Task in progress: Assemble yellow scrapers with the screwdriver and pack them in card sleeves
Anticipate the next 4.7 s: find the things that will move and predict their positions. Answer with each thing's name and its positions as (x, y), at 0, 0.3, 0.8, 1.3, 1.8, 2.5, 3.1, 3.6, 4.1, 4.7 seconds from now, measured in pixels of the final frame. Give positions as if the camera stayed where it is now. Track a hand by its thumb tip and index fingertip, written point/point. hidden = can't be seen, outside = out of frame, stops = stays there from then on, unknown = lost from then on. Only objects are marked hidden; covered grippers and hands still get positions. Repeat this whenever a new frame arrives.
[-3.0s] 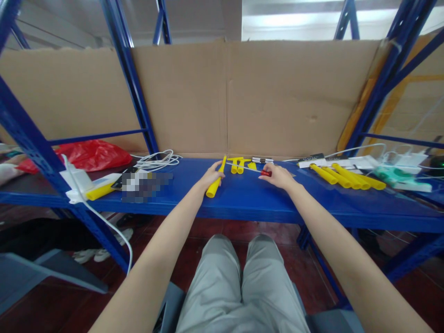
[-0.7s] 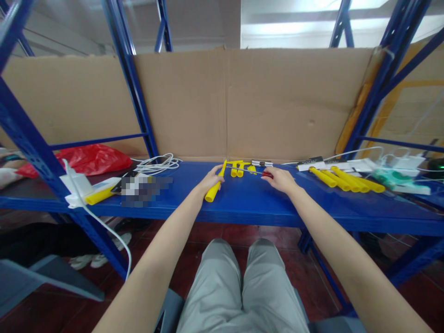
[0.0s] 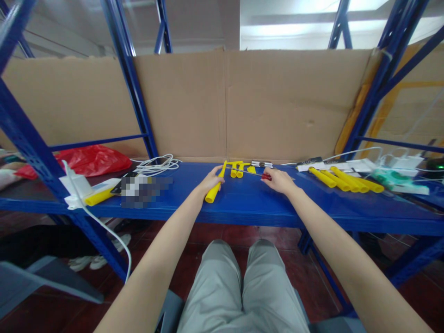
red-handled screwdriver: (260, 176) (260, 175) (263, 176) (263, 174) (264, 175) (266, 179) (268, 180) (276, 180) stops
left hand: (223, 181)/(223, 166) (223, 181)/(223, 166) (223, 172)/(225, 166) (227, 174)/(225, 166) (229, 178)/(223, 168) (228, 178)/(226, 172) (227, 181)/(227, 175) (228, 181)/(227, 175) (226, 178)/(226, 173) (220, 179)/(226, 174)
right hand: (263, 178)/(264, 177) (262, 179)/(263, 178) (264, 179)/(265, 178) (266, 177)/(265, 175) (267, 178)/(266, 176) (271, 181)/(269, 180) (272, 181)/(270, 181) (282, 180)/(278, 177) (283, 177)/(280, 174) (283, 174)/(282, 171)

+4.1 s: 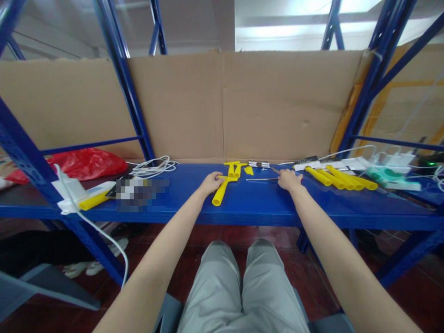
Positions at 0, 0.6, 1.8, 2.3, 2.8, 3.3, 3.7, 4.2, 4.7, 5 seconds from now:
black and white card sleeve: (259, 164) (259, 164) (259, 164) (259, 164) (259, 164) (257, 164) (263, 155) (280, 148) (272, 152) (274, 153)
right hand: (280, 177)/(276, 173) (279, 173)/(279, 171) (277, 169)/(277, 168) (272, 162)/(273, 163) (263, 162)/(269, 162) (260, 163)/(267, 163) (267, 156)/(273, 155) (284, 154)/(290, 147) (273, 155)/(283, 149) (274, 156)/(284, 154)

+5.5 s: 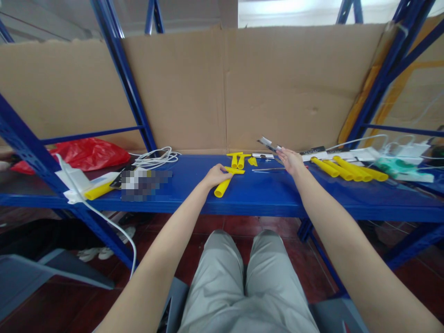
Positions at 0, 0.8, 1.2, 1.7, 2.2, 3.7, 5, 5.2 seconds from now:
yellow scraper: (225, 182) (224, 182) (224, 181) (227, 168) (225, 165) (230, 159) (255, 173) (256, 173)
black and white card sleeve: (269, 145) (268, 145) (266, 148) (265, 148) (265, 147) (248, 155) (244, 160) (244, 159)
left hand: (231, 175)/(226, 171) (232, 176)/(228, 180) (230, 173)/(227, 177) (232, 161)/(234, 160) (224, 154)/(227, 154) (225, 154)/(224, 153) (233, 154)/(237, 156) (233, 153)/(238, 155)
right hand: (278, 148)/(285, 148) (273, 155)/(279, 152) (272, 156)/(277, 155) (273, 155)/(277, 155) (273, 153)/(276, 153) (257, 161)/(259, 160) stops

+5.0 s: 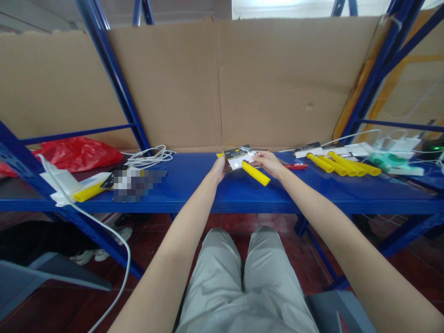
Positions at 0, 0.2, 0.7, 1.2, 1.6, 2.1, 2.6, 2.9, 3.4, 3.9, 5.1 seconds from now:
yellow scraper: (251, 170) (252, 171) (257, 169) (256, 170) (253, 168) (250, 174) (255, 171) (255, 171) (273, 159) (300, 150) hidden
black and white card sleeve: (240, 157) (240, 157) (243, 151) (241, 155) (237, 154) (237, 158) (237, 158) (238, 158) (266, 139) (310, 133) (296, 153)
left hand: (228, 151)/(233, 153) (229, 150)/(233, 152) (228, 146)/(235, 151) (239, 159)/(238, 154) (235, 159)/(233, 153) (235, 161)/(230, 153) (235, 162)/(233, 156) (231, 160)/(227, 154) (243, 163)/(241, 153) (243, 169)/(247, 161) (246, 172)/(252, 166)
right hand: (249, 157)/(254, 157) (249, 156)/(255, 157) (254, 154)/(258, 154) (253, 155)/(255, 154) (250, 156)/(252, 156) (246, 168)/(247, 161) (247, 168)/(247, 161) (248, 168)/(244, 161) (267, 151)/(268, 143) (298, 144)/(306, 132) (301, 160)/(298, 158)

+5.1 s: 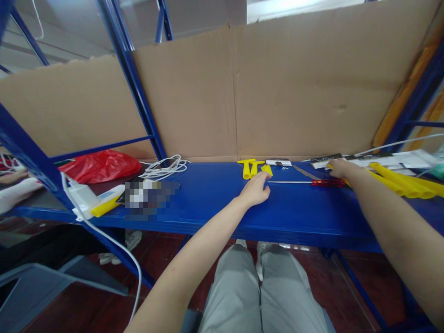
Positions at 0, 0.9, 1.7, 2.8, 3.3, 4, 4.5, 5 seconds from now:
yellow scraper: (246, 168) (246, 168) (246, 168) (241, 171) (237, 176) (230, 180) (236, 171) (228, 171)
left hand: (266, 187)/(273, 180) (248, 180)/(253, 175) (243, 182)/(245, 172) (242, 181)/(244, 173) (235, 182)/(233, 174) (232, 178)/(231, 174) (237, 170)/(238, 157) (231, 169)/(234, 162)
right hand: (331, 172)/(327, 169) (323, 167)/(315, 166) (318, 173)/(308, 174) stops

